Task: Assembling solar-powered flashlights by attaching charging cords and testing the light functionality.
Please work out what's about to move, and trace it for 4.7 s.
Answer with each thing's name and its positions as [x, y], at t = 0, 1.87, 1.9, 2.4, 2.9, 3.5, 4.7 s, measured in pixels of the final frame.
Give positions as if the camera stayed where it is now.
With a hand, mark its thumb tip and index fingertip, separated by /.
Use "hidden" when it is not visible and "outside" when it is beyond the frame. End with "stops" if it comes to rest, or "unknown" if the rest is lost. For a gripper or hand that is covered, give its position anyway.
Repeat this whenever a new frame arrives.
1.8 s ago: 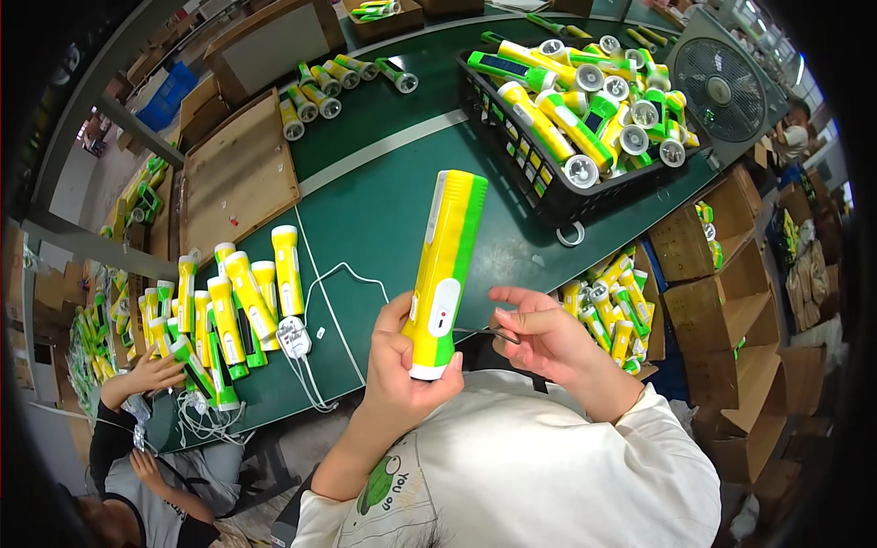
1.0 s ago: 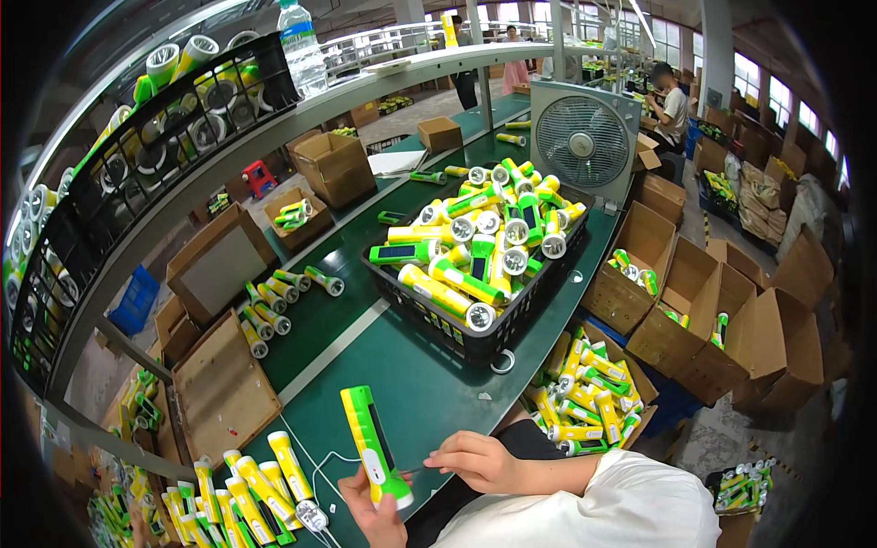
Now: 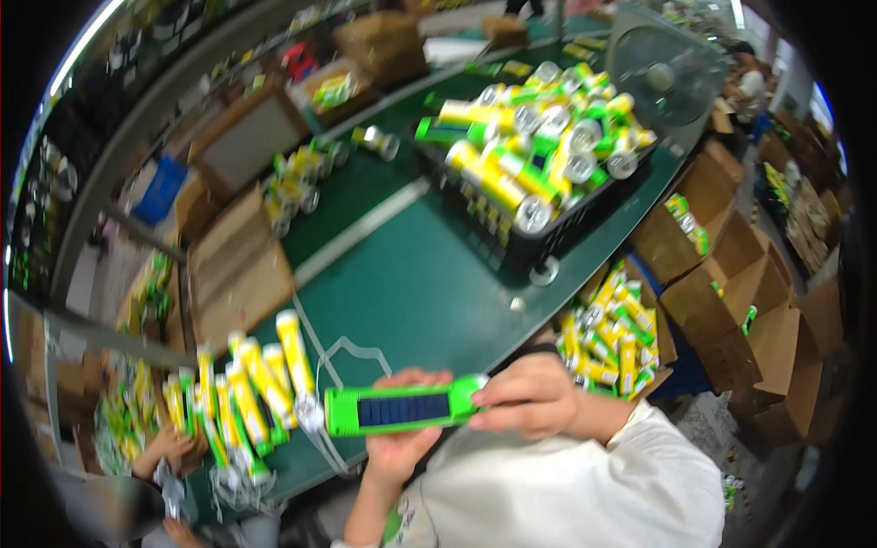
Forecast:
yellow and green solar flashlight: [406, 407] [334, 405] [336, 404] [356, 380] [392, 381] [414, 418] [367, 284]
left hand: [443, 428]/[402, 376] [361, 409]/[312, 395] [364, 406]/[313, 395] [370, 385]/[337, 373] [426, 397]/[373, 385] [456, 436]/[385, 425] [400, 362]/[387, 349]
right hand: [495, 412]/[479, 416] [462, 324]/[462, 316] [463, 325]/[463, 319] [459, 334]/[457, 317] [437, 380]/[443, 333] [450, 404]/[457, 361] [376, 244]/[344, 257]

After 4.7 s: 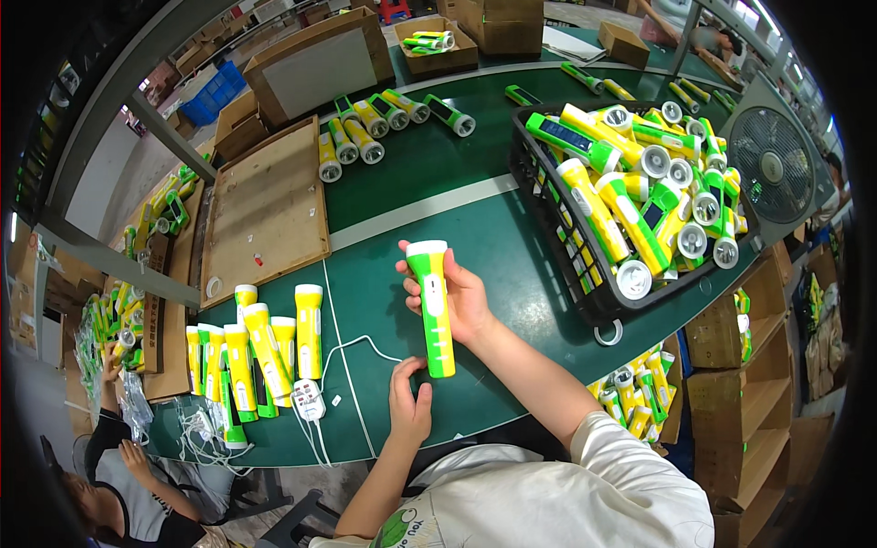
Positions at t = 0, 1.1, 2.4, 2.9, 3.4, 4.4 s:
yellow and green solar flashlight: [433, 308] [447, 277] [443, 322] stops
yellow and green solar flashlight: hidden hidden [388, 415] [469, 456] [442, 430] [468, 488]
left hand: [429, 383]/[418, 363] [377, 320]/[376, 322] [317, 441]/[309, 394] [361, 440]/[431, 363] [366, 393]/[414, 349] [420, 464]/[471, 422]
right hand: [449, 249]/[404, 247] [422, 249]/[435, 233] [458, 240]/[430, 225] [493, 466]/[450, 443] [496, 402]/[452, 421] [476, 482]/[456, 449]

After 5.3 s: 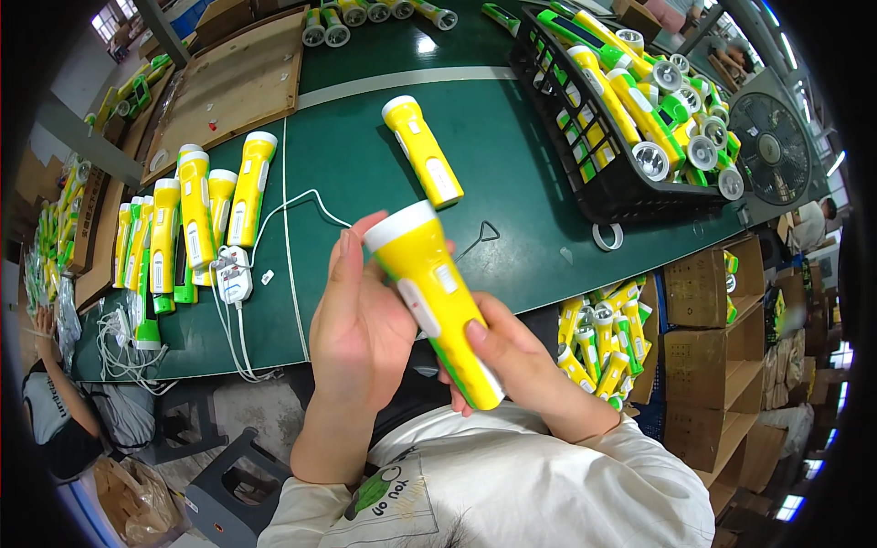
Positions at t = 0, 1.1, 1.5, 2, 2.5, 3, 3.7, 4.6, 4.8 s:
yellow and green solar flashlight: [438, 304] [388, 274] [403, 260] [467, 256] [441, 271] [461, 302] [409, 275] [421, 262] [419, 244]
thin metal pick with triangular handle: [481, 237] [469, 252] [487, 239] [510, 257] [548, 290] [537, 280] [473, 268] hidden hidden
left hand: [341, 242]/[391, 215] [324, 249]/[404, 213] [374, 246]/[402, 220] [457, 245]/[457, 240] [402, 285]/[421, 288] [443, 320]/[442, 289] [415, 306]/[381, 245] [400, 267]/[390, 206] [399, 262]/[384, 200]
right hand: [473, 323]/[438, 305] [488, 249]/[487, 233] [510, 246]/[507, 236] [496, 261]/[482, 231] [573, 290]/[599, 275] [558, 287]/[582, 276] [498, 245]/[487, 244] [511, 274]/[512, 265] [492, 273]/[497, 261]

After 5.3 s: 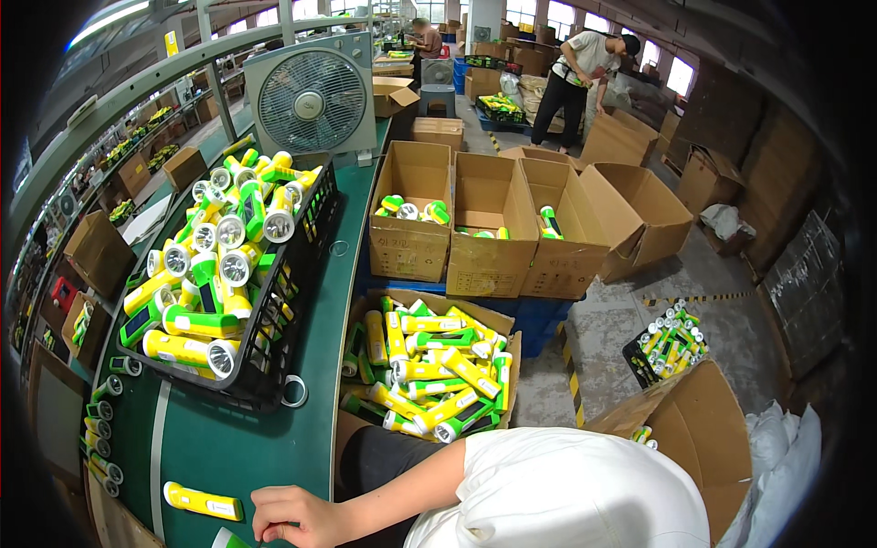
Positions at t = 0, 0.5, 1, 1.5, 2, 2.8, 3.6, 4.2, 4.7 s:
yellow and green solar flashlight: [230, 541] outside outside [288, 519] [282, 530] outside outside [245, 519] outside
thin metal pick with triangular handle: hidden [255, 544] [251, 519] hidden hidden hidden hidden hidden hidden
left hand: outside outside outside [324, 541]/[274, 528] [366, 542]/outside outside outside outside outside
right hand: [270, 533]/[271, 533] [261, 509]/[257, 512] [271, 514]/[260, 506] [268, 502]/[255, 485] [249, 515]/[244, 522] outside outside/[207, 530] [211, 512]/[211, 499] outside/[155, 490]

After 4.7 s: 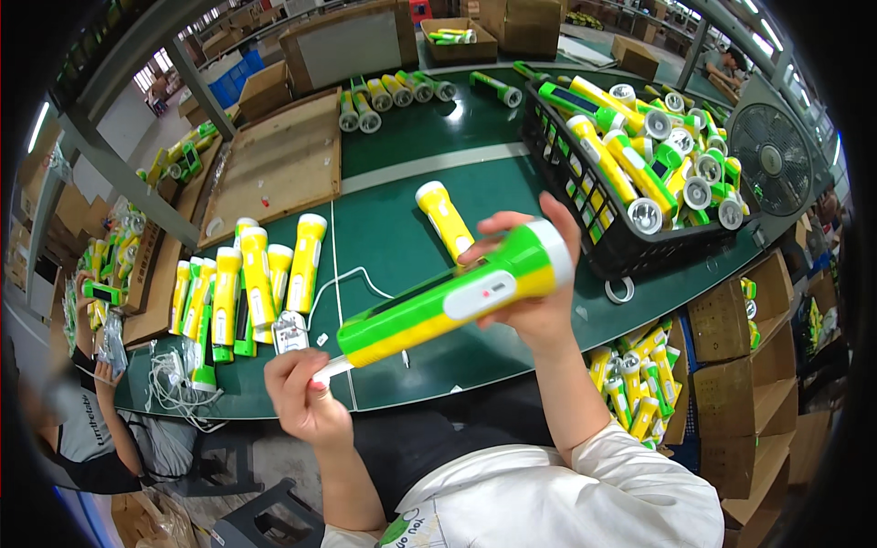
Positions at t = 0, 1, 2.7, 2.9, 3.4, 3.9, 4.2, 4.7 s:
yellow and green solar flashlight: [455, 297] [445, 239] [442, 357] [442, 354] [418, 323] [411, 311] stops
white charging cord: [362, 270] [362, 270] [339, 346] [343, 338] [316, 358] [297, 384] stops
left hand: [322, 376]/[316, 360] [374, 285]/[198, 335] [409, 344]/[388, 349] [411, 342]/[391, 349] [359, 352]/[337, 336] [397, 545]/[399, 547] outside outside
right hand: [473, 330]/[535, 190] [507, 275]/[677, 128] [444, 335]/[441, 285] [442, 334]/[440, 283] [410, 307]/[416, 258] [481, 394]/[483, 384] [480, 374]/[488, 369] [372, 301]/[373, 293]

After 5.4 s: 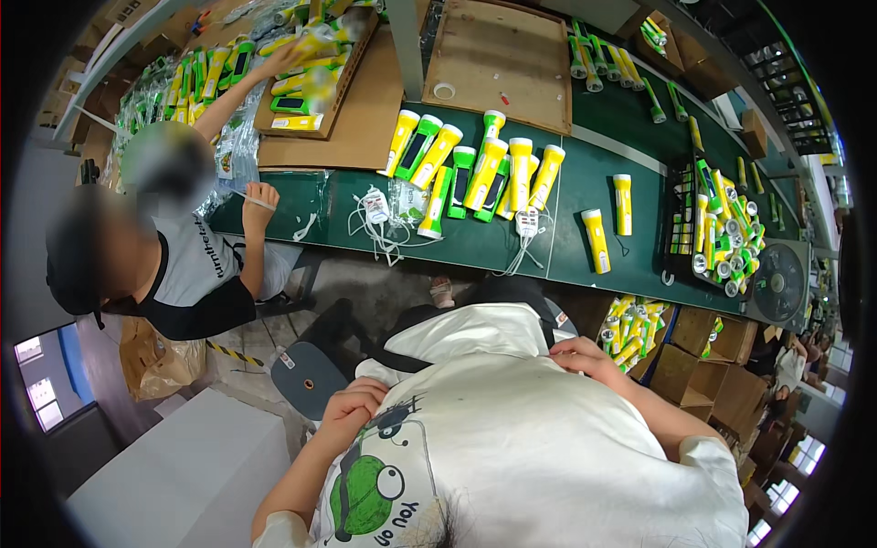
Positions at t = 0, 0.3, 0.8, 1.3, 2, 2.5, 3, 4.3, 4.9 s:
black waist pouch with buckle strap: hidden hidden [472, 328] [508, 354] [457, 355] [434, 367] [441, 381] hidden [720, 330]
left hand: [371, 412]/[377, 417] [388, 377]/[392, 370] [437, 329]/[447, 319] [503, 363]/[508, 336] [416, 370]/[422, 350] [400, 382]/[392, 374] [396, 389]/[385, 394] [607, 415]/[628, 370] [682, 310]/[669, 315]
right hand: [562, 380]/[551, 362] [546, 374]/[536, 351] [520, 328]/[525, 314] [524, 363]/[521, 344] [512, 363]/[505, 345] [505, 361]/[476, 346] [481, 387]/[469, 367] unknown

